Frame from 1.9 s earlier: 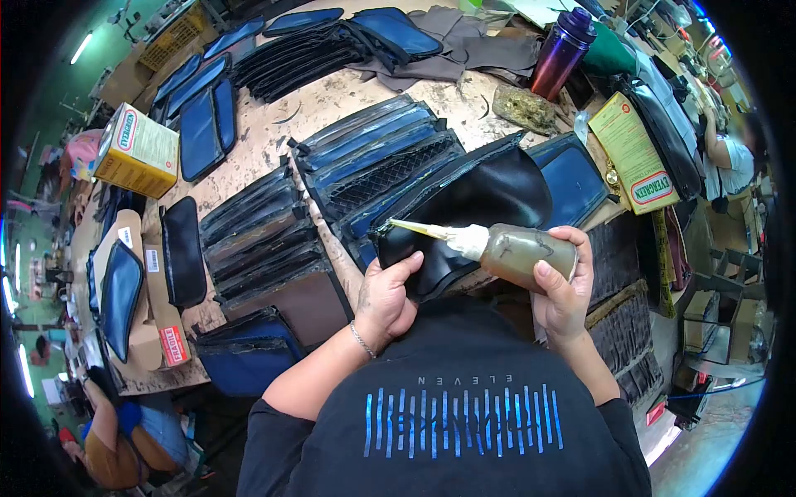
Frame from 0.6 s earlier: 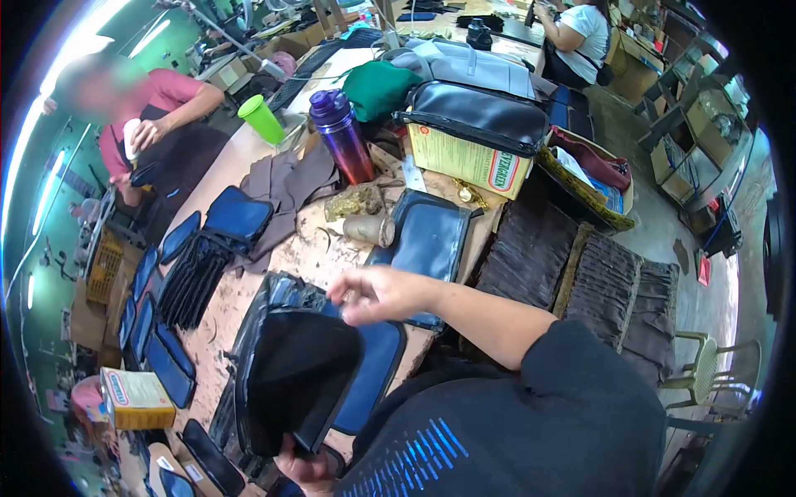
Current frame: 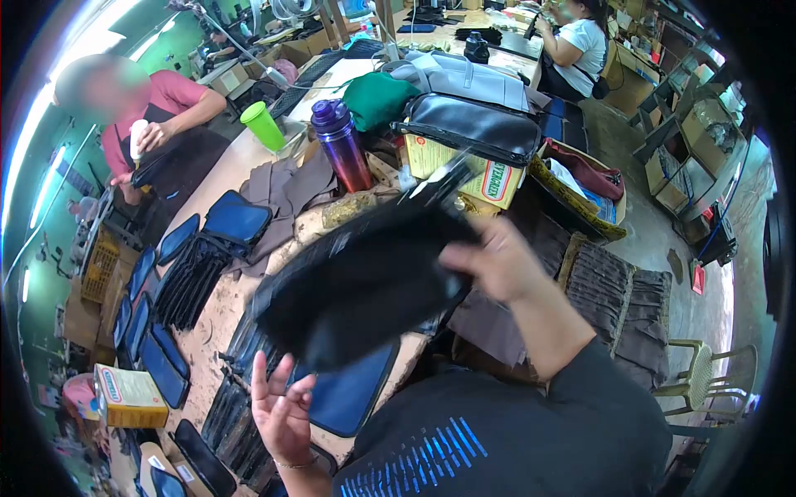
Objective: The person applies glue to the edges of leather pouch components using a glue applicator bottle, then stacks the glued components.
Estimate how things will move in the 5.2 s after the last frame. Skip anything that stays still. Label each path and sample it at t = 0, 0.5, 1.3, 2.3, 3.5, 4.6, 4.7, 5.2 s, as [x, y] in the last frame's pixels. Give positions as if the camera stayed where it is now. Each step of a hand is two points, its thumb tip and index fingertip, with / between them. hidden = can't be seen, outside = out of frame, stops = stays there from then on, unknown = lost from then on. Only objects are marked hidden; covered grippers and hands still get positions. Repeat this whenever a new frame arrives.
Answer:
black and blue leather pouch: [363, 283] [493, 81] [474, 108] [460, 129] stops
blue leather pouch with black trim: [416, 261] [416, 261] [416, 261] [416, 261] [416, 269] [421, 265] [417, 264] [387, 300]
left hand: [285, 397]/[266, 359] [294, 410]/[297, 393] [301, 418]/[308, 393] [310, 420]/[309, 398] [329, 428]/[328, 403] [330, 427]/[323, 407] [331, 427]/[322, 408] [302, 430]/[320, 423]
right hand: [448, 251]/[434, 225] [536, 91]/[540, 79] [515, 117]/[533, 116] [390, 295]/[390, 278] [440, 256]/[448, 245] [448, 238]/[453, 245] [449, 231]/[456, 245] [259, 268]/[270, 252]

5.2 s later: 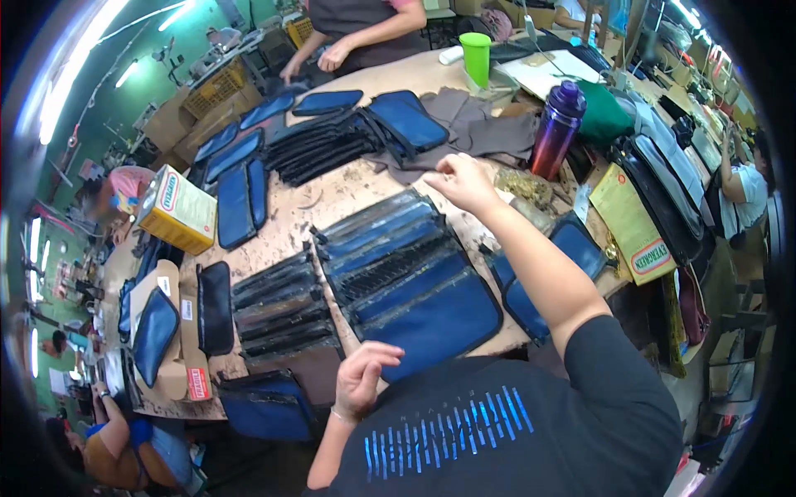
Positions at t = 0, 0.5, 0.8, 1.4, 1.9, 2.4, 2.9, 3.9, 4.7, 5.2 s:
glue applicator bottle: [525, 217] [525, 217] [525, 217] [525, 217] [525, 217] [525, 217] [521, 214] [575, 258] [542, 280] [532, 290]
black and blue leather pouch: [408, 119] [399, 90] [466, 171] [439, 278] [438, 285] [425, 334] [367, 326] [387, 307] stops
left hand: [379, 362]/[396, 363] [356, 372]/[371, 360] [442, 348]/[398, 271] [387, 335]/[385, 312] [384, 324]/[384, 305] [377, 396]/[375, 319] [356, 348]/[350, 323] [384, 325]/[385, 317] [389, 330]/[389, 324] [390, 332]/[388, 324]
right hand: [430, 179]/[446, 172] [425, 58]/[430, 61] [515, 45]/[505, 55] [506, 181]/[508, 192] [494, 191]/[495, 207] [453, 311]/[449, 294] [521, 234]/[540, 206] [618, 298]/[611, 211] [567, 321]/[581, 242] [553, 332]/[567, 258]

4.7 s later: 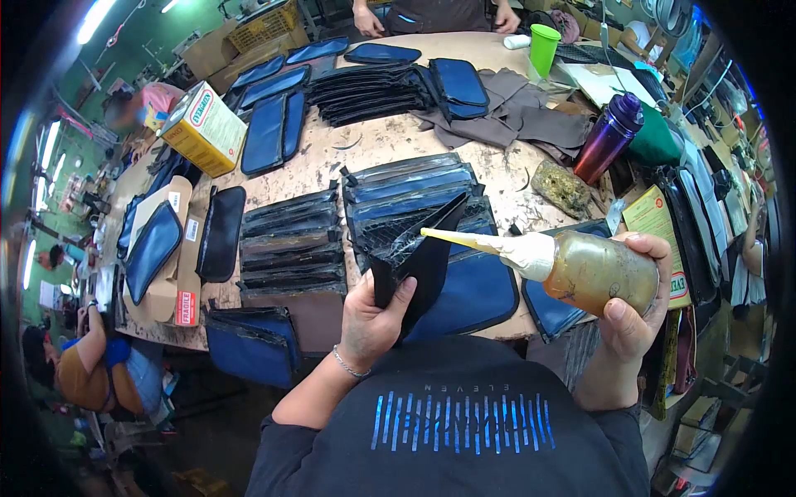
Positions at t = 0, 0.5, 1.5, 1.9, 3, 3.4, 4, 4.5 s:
glue applicator bottle: [582, 267] [569, 275] [620, 237] [560, 232] [524, 231] [530, 231] [534, 230] [547, 232]
black and blue leather pouch: [417, 258] [417, 259] [422, 282] [417, 273] [419, 285] [419, 285] [428, 287] [425, 287]
left hand: [413, 283]/[413, 276] [414, 285]/[413, 276] [384, 268]/[407, 240] [385, 231]/[433, 225] [382, 243]/[427, 229] [386, 244]/[431, 233] [386, 249]/[432, 241] [392, 247]/[439, 237]
right hand: [612, 307]/[634, 235] [595, 316]/[617, 247] [662, 286]/[657, 215] [566, 278]/[617, 216] [539, 267]/[574, 215] [548, 269]/[585, 212] [538, 277]/[593, 211] [561, 267]/[591, 215]

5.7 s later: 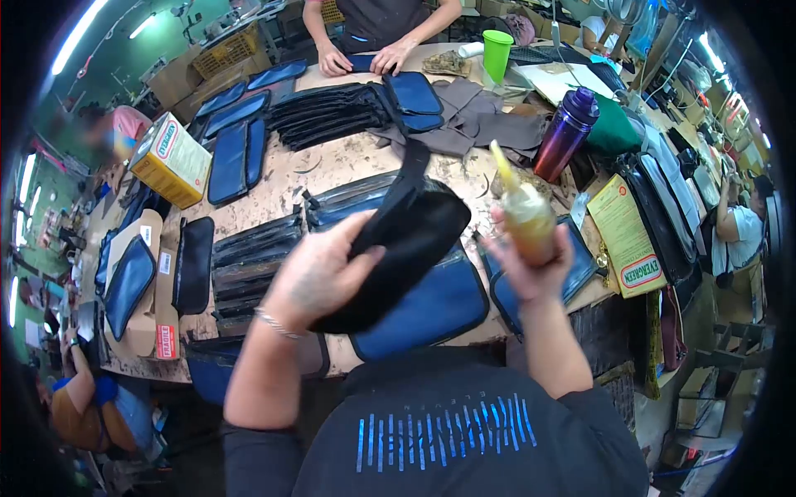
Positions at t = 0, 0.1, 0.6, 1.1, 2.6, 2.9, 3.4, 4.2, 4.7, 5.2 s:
glue applicator bottle: [529, 221] [559, 204] [565, 243] [565, 236] [563, 267] [550, 247] [538, 243] [489, 273] [583, 266] [607, 250]
black and blue leather pouch: [398, 248] [384, 259] [371, 283] [376, 284] [369, 282] [369, 284] [390, 248] [409, 282] [390, 236] [413, 252]
left hand: [381, 255]/[386, 227] [347, 272]/[354, 248] [339, 280]/[337, 274] [333, 279]/[341, 276] [329, 281]/[329, 274] [332, 282]/[330, 277] [379, 238]/[372, 227] [362, 335]/[363, 304] [331, 284]/[334, 259] [362, 291]/[362, 266]
right hand: [562, 225]/[530, 202] [598, 222]/[577, 187] [594, 256]/[591, 199] [595, 247]/[593, 192] [598, 278]/[591, 218] [578, 259]/[579, 207] [575, 241]/[550, 221] [527, 280]/[505, 246] [609, 272]/[587, 240] [613, 269]/[637, 240]

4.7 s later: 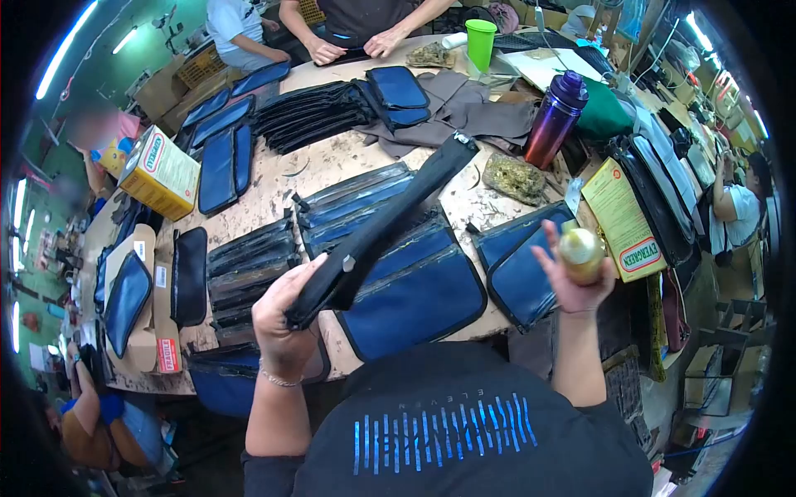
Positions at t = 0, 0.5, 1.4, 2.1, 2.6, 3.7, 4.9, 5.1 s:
glue applicator bottle: [581, 253] [604, 236] [562, 224] [548, 236] [542, 244] [535, 243] [520, 280] [515, 288]
black and blue leather pouch: [379, 236] [404, 250] [395, 257] [390, 262] [384, 264] [374, 267] stops
left hand: [322, 289]/[323, 263] [354, 294]/[352, 268] [357, 307]/[352, 283] [355, 311]/[351, 285] [351, 312]/[348, 285] [345, 312]/[344, 284] [351, 307]/[350, 279] [351, 306]/[349, 275]
right hand: [608, 259]/[583, 227] [611, 256]/[635, 224] [579, 231]/[594, 205] [568, 242]/[581, 212] [564, 247]/[573, 213] [555, 249]/[565, 213] [549, 288]/[553, 241] [543, 297]/[547, 249]

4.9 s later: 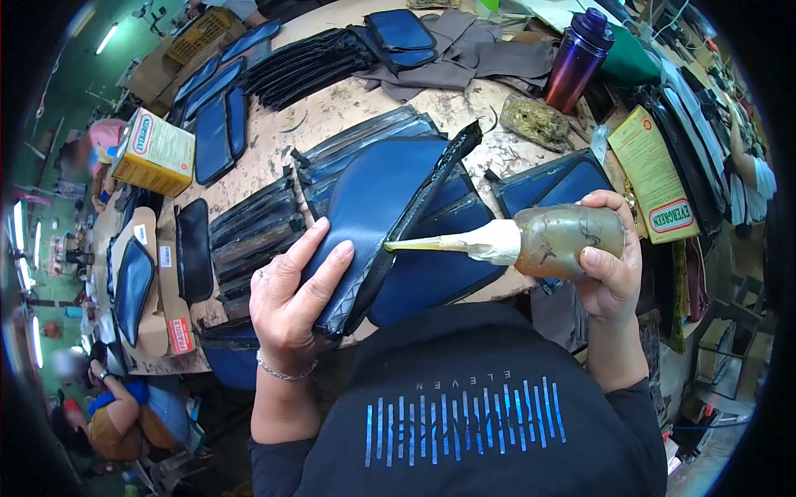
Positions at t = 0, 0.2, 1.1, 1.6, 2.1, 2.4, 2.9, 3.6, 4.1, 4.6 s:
glue applicator bottle: [553, 241] [547, 252] [538, 273] [528, 280] [517, 273] [512, 288] [595, 208] [627, 278] [642, 296] [673, 246]
black and blue leather pouch: [379, 224] [373, 223] [371, 208] [350, 203] [367, 205] [376, 212] [391, 208] [368, 202] [368, 207] [393, 199]
left hand: [351, 278]/[346, 244] [350, 276]/[345, 240] [350, 261]/[342, 225] [339, 256]/[337, 217] [334, 252]/[331, 215] [338, 258]/[339, 210] [342, 257]/[344, 215] [346, 257]/[356, 203] [333, 262]/[354, 203] [341, 241]/[350, 198]
right hand: [588, 254]/[591, 195] [582, 265]/[584, 204] [572, 295]/[573, 223] [567, 301]/[569, 227] [558, 301]/[559, 219] [547, 318]/[558, 234] [636, 234]/[625, 188] [654, 351]/[698, 209] [642, 371]/[733, 246] [711, 319]/[725, 198]

